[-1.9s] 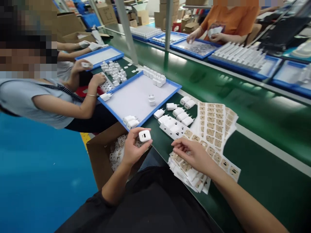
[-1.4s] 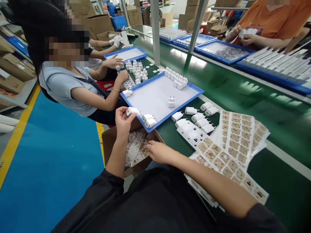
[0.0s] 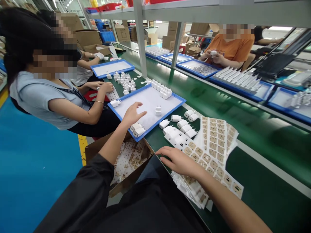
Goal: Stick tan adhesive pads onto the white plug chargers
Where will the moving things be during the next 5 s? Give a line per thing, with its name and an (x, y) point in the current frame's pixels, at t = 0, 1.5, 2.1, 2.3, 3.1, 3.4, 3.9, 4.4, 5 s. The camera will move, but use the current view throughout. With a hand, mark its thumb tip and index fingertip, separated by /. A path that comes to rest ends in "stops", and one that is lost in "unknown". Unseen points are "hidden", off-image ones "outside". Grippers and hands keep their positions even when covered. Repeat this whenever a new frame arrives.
white plug charger: (158, 111) (177, 161) (177, 159) (174, 160) (182, 160) (176, 146) (187, 150) (189, 154) (186, 159)
sheet of tan adhesive pads: (200, 157) (212, 158) (215, 160) (217, 152) stops
tan adhesive pad: hidden hidden hidden hidden (197, 148) (191, 166) (199, 164) (202, 165) (198, 162)
left hand: (146, 112)/(143, 105) (185, 157)/(187, 153) (188, 163)/(187, 158) (186, 162)/(184, 158) (188, 155)/(191, 149) (172, 131)/(176, 139) (187, 151)/(180, 142) (186, 157)/(188, 146) (188, 170)/(187, 152)
right hand: (161, 158)/(154, 156) (195, 158)/(195, 153) (205, 145)/(203, 148) (212, 145)/(208, 145) (201, 150)/(198, 150) (196, 164)/(194, 166) (202, 164)/(200, 165) (208, 162)/(206, 164) (203, 162)/(204, 162)

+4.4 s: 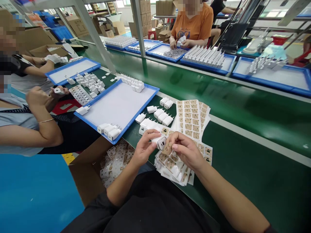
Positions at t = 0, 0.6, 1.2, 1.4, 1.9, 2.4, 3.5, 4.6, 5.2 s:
white plug charger: (160, 141) (158, 147) (161, 148) (161, 148) (162, 148) (163, 149) (161, 151) (84, 146) (83, 120)
tan adhesive pad: (168, 149) (164, 147) (163, 151) (163, 151) (162, 150) (163, 150) (163, 154) (111, 158) hidden
left hand: (157, 145)/(160, 134) (161, 156)/(160, 140) (165, 161)/(163, 140) (166, 161)/(163, 140) (167, 160)/(165, 141) (168, 161)/(165, 142) (168, 156)/(161, 154) (75, 149)/(69, 141) (76, 119)/(75, 118)
right hand: (171, 145)/(173, 147) (168, 146)/(170, 146) (167, 148)/(169, 148) (167, 148)/(168, 148) (165, 147)/(169, 149) (166, 147)/(169, 149) (164, 147)/(164, 147) (119, 158)/(113, 157) (125, 173)/(122, 172)

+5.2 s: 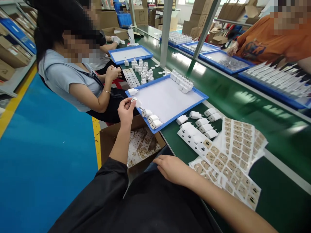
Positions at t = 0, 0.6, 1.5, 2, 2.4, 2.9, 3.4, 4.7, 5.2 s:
white plug charger: (136, 102) (132, 107) (140, 103) (144, 109) stops
white plug charger: hidden hidden hidden hidden hidden hidden hidden (186, 104) (206, 150)
left hand: (134, 101)/(131, 99) (127, 105)/(123, 104) (141, 103)/(139, 101) (141, 110)/(142, 106) (142, 106)/(145, 106) (135, 113)/(138, 110) (129, 131)/(131, 131) (158, 149)/(160, 152) (203, 148)/(204, 141)
right hand: (159, 167)/(154, 164) (154, 118)/(154, 115) (152, 113)/(146, 112) (152, 112)/(149, 111) (153, 108)/(148, 108) (167, 101)/(168, 99) (186, 100)/(188, 99) (183, 109)/(178, 97) (215, 153)/(209, 143)

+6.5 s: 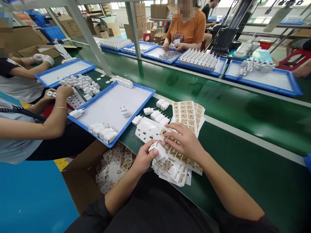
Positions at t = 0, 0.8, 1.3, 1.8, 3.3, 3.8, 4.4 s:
white plug charger: (158, 152) (161, 148) (155, 144) (159, 145) (162, 147) (163, 147) (164, 145)
tan adhesive pad: (164, 132) (174, 126) (162, 145) (161, 148) (163, 148) (163, 149) (165, 147)
left hand: (158, 150)/(162, 146) (167, 150)/(166, 144) (159, 148)/(158, 138) (159, 151)/(162, 134) (162, 154)/(166, 138) (163, 153)/(166, 140) (164, 149)/(161, 143)
right hand: (166, 139)/(164, 137) (179, 124)/(178, 126) (166, 147)/(166, 146) (165, 144)/(163, 140) (165, 144)/(163, 137) (165, 142)/(166, 137) (163, 145)/(160, 141)

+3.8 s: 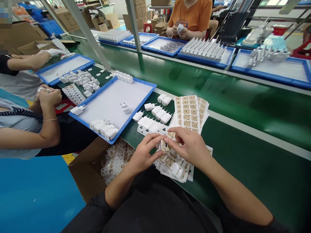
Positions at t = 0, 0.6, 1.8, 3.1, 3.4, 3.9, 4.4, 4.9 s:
white plug charger: (164, 144) (165, 143) (160, 138) (79, 119) (91, 121) stops
sheet of tan adhesive pads: (169, 133) (169, 133) (169, 133) (169, 133) (169, 133) (160, 138) (163, 140) (163, 142)
tan adhesive pad: (164, 146) (166, 144) (157, 147) hidden hidden hidden hidden hidden
left hand: (164, 150)/(167, 137) (165, 147)/(161, 140) (162, 145)/(158, 134) (84, 120)/(79, 117) (85, 120)/(88, 117) (106, 127)/(107, 120) (166, 134)/(166, 117) (163, 133)/(166, 131)
right hand: (167, 139)/(167, 133) (164, 142)/(161, 138) (164, 151)/(161, 152) (119, 171)/(116, 172) (123, 153)/(118, 154) (155, 124)/(155, 121) (162, 126)/(161, 112) (175, 133)/(171, 129)

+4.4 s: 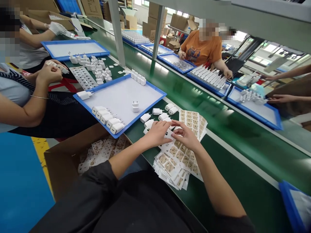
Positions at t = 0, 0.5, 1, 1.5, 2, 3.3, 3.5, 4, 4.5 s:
white plug charger: (136, 107) (136, 107) (136, 107) (136, 107) (136, 107) (177, 140) (179, 141) (181, 149) (182, 150)
sheet of tan adhesive pads: (175, 146) (173, 146) (175, 150) (176, 149) (175, 143) (198, 144) stops
tan adhesive pad: hidden hidden hidden hidden (185, 138) (185, 156) (184, 155) (184, 151) (185, 152)
left hand: (172, 141)/(175, 125) (172, 139)/(174, 138) (171, 141)/(174, 137) (172, 142)/(174, 137) (171, 139)/(171, 131) (179, 150)/(176, 135) (179, 150)/(178, 136) (178, 155)/(181, 141) (178, 155)/(183, 142)
right hand: (172, 133)/(171, 120) (183, 141)/(179, 137) (181, 150)/(178, 146) (182, 146)/(180, 146) (191, 134)/(189, 134) (189, 157)/(188, 155) (187, 153)/(185, 150) (189, 149)/(187, 146) (190, 150)/(187, 147)

